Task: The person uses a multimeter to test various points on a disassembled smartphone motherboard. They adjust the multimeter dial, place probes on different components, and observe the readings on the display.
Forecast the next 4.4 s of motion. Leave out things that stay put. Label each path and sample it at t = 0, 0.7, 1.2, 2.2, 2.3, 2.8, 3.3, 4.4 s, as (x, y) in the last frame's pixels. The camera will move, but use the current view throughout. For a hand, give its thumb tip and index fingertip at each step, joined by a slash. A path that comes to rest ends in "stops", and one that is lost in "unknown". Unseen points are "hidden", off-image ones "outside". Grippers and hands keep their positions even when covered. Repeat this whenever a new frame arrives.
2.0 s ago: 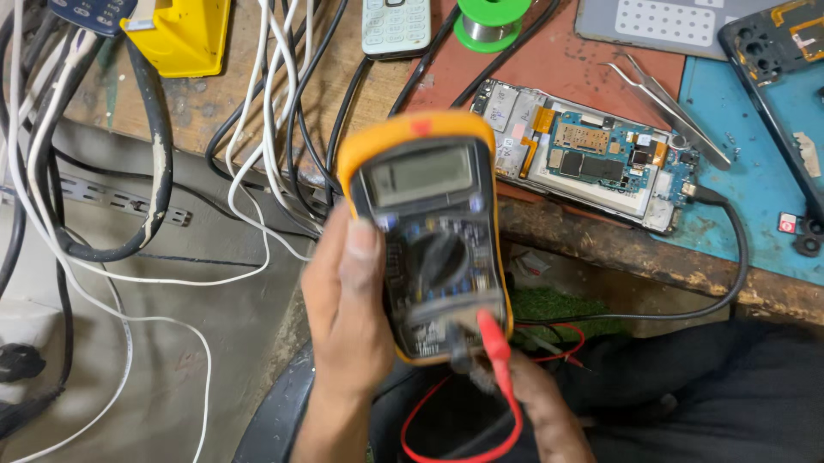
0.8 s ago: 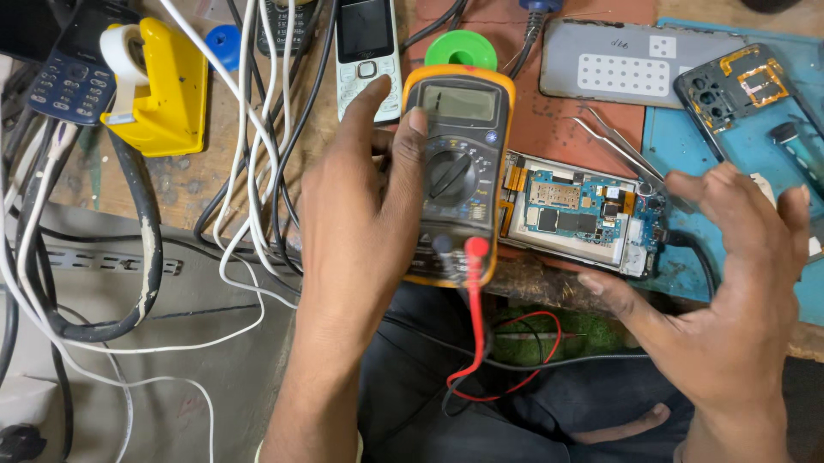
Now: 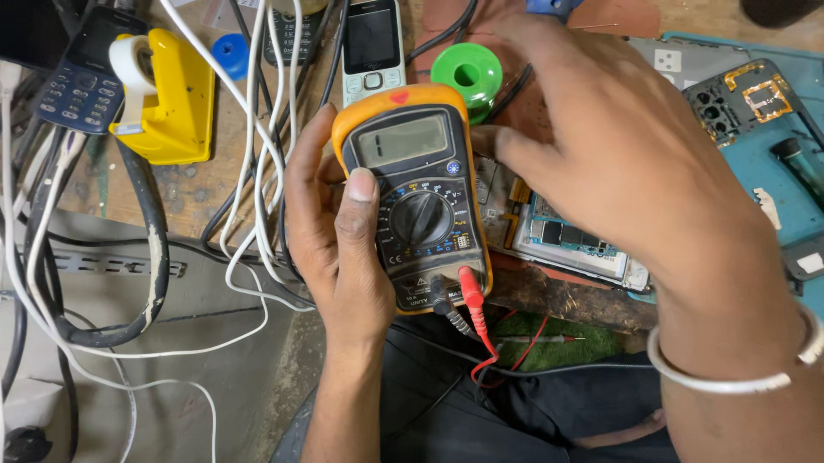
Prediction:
orange and black digital multimeter: (415, 199) (472, 223) (550, 210) (502, 271) (502, 270) (486, 314) (549, 322) (529, 280)
left hand: (359, 182)/(329, 127) (433, 253)/(391, 148) (386, 241)/(372, 196) (433, 338)/(446, 261) (437, 322)/(455, 255) (436, 368)/(447, 285) (477, 403)/(457, 325) (376, 261)/(360, 211)
right hand: (511, 143)/(516, 45) (448, 355)/(524, 182) (479, 332)/(570, 170) (466, 397)/(509, 220) (462, 403)/(504, 224) (461, 423)/(516, 243) (551, 431)/(521, 272) (457, 396)/(546, 231)

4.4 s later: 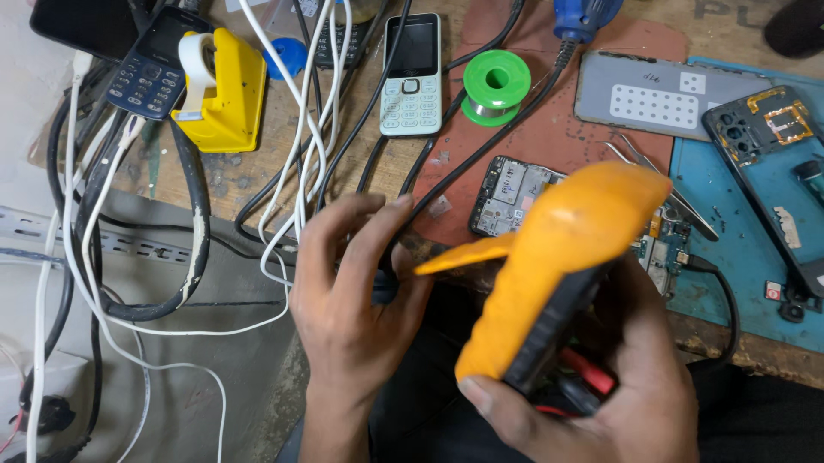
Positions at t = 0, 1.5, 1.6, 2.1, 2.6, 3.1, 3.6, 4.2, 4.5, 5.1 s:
orange and black digital multimeter: (556, 277) (421, 171) (415, 166) (418, 173) (427, 180) (439, 183) (422, 180) (426, 177) (422, 155) (425, 164)
left hand: (404, 255)/(398, 203) (406, 142)/(397, 132) (408, 130)/(397, 118) (395, 150)/(394, 134) (357, 144)/(347, 105) (373, 220)/(330, 144) (344, 143)/(353, 73) (355, 105)/(401, 102) (351, 94)/(409, 92) (404, 193)/(416, 104)
right hand: (482, 383)/(573, 234) (387, 261)/(504, 151) (386, 258)/(503, 147) (389, 266)/(508, 158) (383, 275)/(531, 156) (409, 309)/(531, 192) (413, 296)/(509, 173) (412, 294)/(515, 157) (413, 277)/(510, 148) (409, 293)/(487, 139)

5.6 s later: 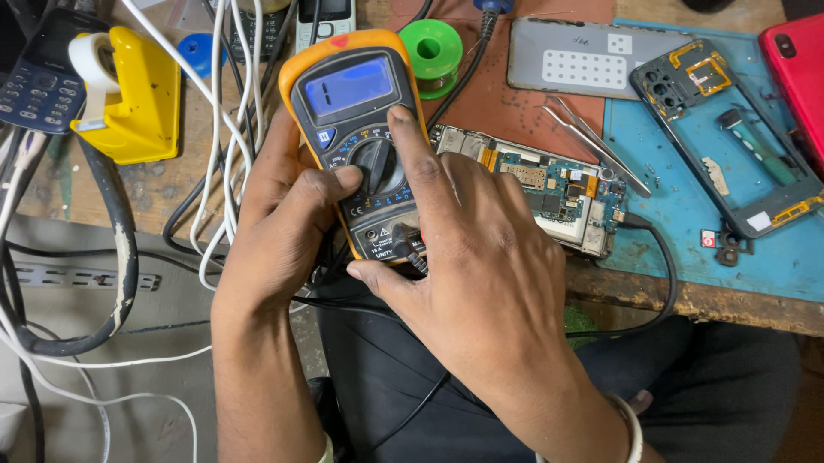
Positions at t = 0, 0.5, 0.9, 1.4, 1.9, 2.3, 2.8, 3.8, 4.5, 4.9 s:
red-tipped test probe: (536, 322) (536, 322) (528, 329) (523, 333) (508, 362) (493, 393) (464, 450) hidden (661, 361) (695, 357)
black-tipped test probe: hidden hidden (446, 451) hidden hidden hidden hidden (467, 394) (542, 337) (569, 343)
left hand: (342, 183)/(339, 92) (297, 197)/(237, 103) (449, 433)/(453, 403) (532, 460)/(524, 452) (395, 419)/(384, 420) (424, 413)/(414, 404) (452, 416)/(443, 397) (470, 381)/(464, 356) (560, 354)/(550, 324) (584, 373)/(577, 336)
right hand: (362, 278)/(413, 112) (515, 379)/(524, 367) (497, 354)/(494, 313) (550, 334)/(537, 324) (632, 415)/(637, 395) outside/(549, 435) outside/(467, 462) (550, 438)/(510, 417) (648, 378)/(668, 335) (651, 363)/(666, 322)

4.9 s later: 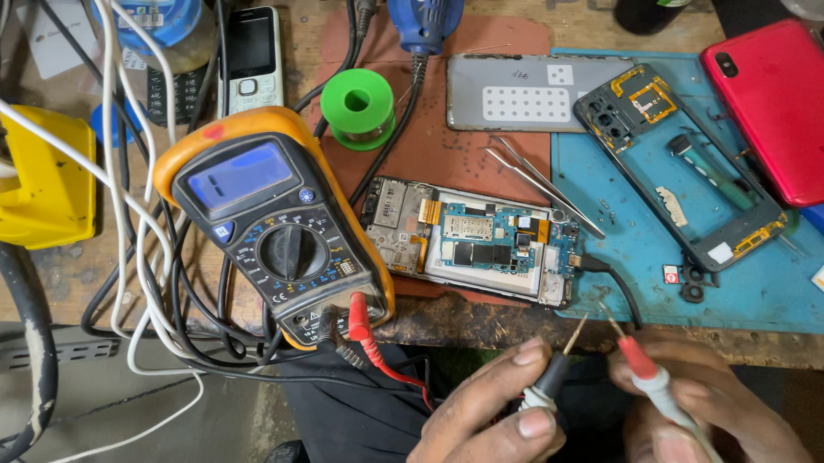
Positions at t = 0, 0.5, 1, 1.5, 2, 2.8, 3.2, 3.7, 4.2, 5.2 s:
red-tipped test probe: (669, 405) (635, 414) (635, 366) (640, 354) (631, 371) (622, 374) (605, 337) (596, 338) (623, 333) (635, 346)
black-tipped test probe: (534, 405) (528, 413) (519, 390) (522, 372) (511, 376) (509, 377) (490, 358) (501, 350) (503, 357) (503, 375)
blue smartphone motherboard: (488, 240) (488, 240) (488, 240) (488, 240) (488, 240) (488, 240) (499, 236) (495, 235) (494, 238) (510, 249)
left hand: (554, 435)/(539, 400) (547, 448)/(545, 420) (540, 363)/(533, 352) (539, 339)/(528, 343) (539, 344)/(515, 346) (539, 345)/(514, 348) (510, 309)/(490, 308) (516, 300)/(498, 281) (510, 290)/(498, 282) (524, 328)/(510, 330)
right hand: (628, 407)/(636, 366) (632, 420)/(642, 385) (591, 345)/(619, 306) (588, 305)/(610, 270) (582, 360)/(610, 311) (570, 352)/(596, 308) (535, 295)/(556, 250) (522, 293)/(545, 255) (564, 268)/(583, 227) (598, 304)/(628, 254)

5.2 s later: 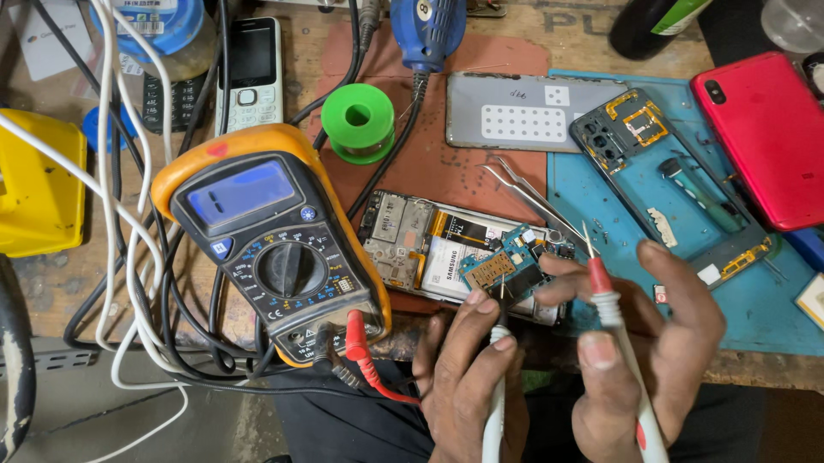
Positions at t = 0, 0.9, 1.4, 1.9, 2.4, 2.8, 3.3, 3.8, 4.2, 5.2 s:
red-tipped test probe: (628, 367) (624, 406) (615, 413) (611, 410) (618, 387) (613, 390) (600, 400) (600, 393) (601, 394) (612, 383)
black-tipped test probe: (497, 392) (489, 399) (492, 401) (495, 399) (516, 398) (513, 399) (502, 398) (500, 396) (501, 397) (513, 393)
blue smartphone motherboard: (507, 268) (515, 269) (513, 270) (516, 269) (529, 265) (527, 267) (519, 268) (520, 268) (520, 268) (528, 266)
left hand: (518, 345)/(504, 347) (509, 329)/(493, 330) (519, 335)/(494, 337) (521, 336)/(496, 337) (533, 335)/(512, 334) (534, 336)/(508, 333) (523, 337)/(498, 337) (527, 344)/(502, 336) (523, 342)/(500, 339) (532, 332)/(509, 334)
right hand: (593, 324)/(622, 275) (557, 370)/(583, 331) (551, 364)/(579, 341) (546, 371)/(579, 336) (570, 361)/(597, 327) (565, 377)/(592, 333) (544, 378)/(576, 338) (555, 374)/(586, 336) (556, 367)/(588, 334) (577, 364)/(578, 341)

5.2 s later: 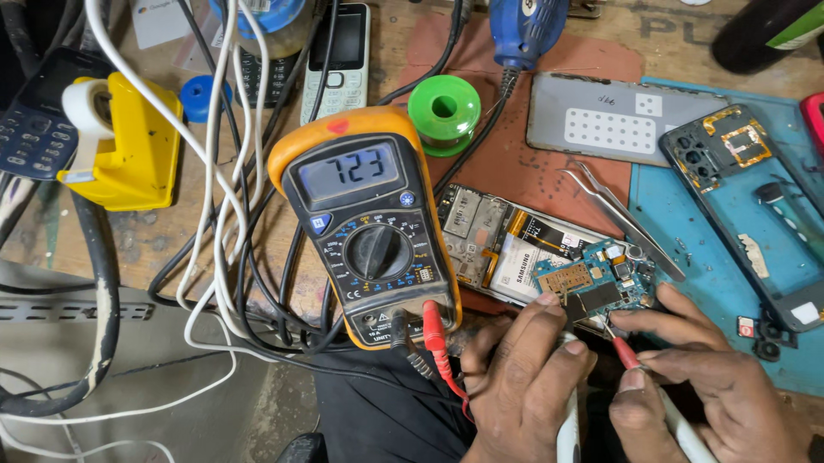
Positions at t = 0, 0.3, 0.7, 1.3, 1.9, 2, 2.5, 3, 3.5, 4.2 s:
red-tipped test probe: (669, 414) (669, 415) (669, 417) (668, 418) (732, 399) (721, 397) (721, 353) (735, 406) (723, 409) (722, 404)
black-tipped test probe: (569, 409) (569, 406) (566, 407) (566, 409) (569, 409) (574, 409) (600, 391) (573, 411) stops
left hand: (593, 349)/(574, 348) (592, 355)/(574, 351) (591, 354)/(572, 350) (593, 360)/(571, 351) (594, 349)/(574, 348) (593, 345)/(577, 349) (609, 344)/(599, 341) (595, 349)/(579, 347) stops
right hand: (630, 389)/(635, 365) (630, 390)/(652, 362) (619, 382)/(649, 364) (624, 381)/(666, 367) (674, 350)/(708, 327) (661, 346)/(705, 325) (645, 312)/(676, 287) (670, 382)/(685, 340) (676, 401)/(670, 338) (700, 401)/(689, 339)

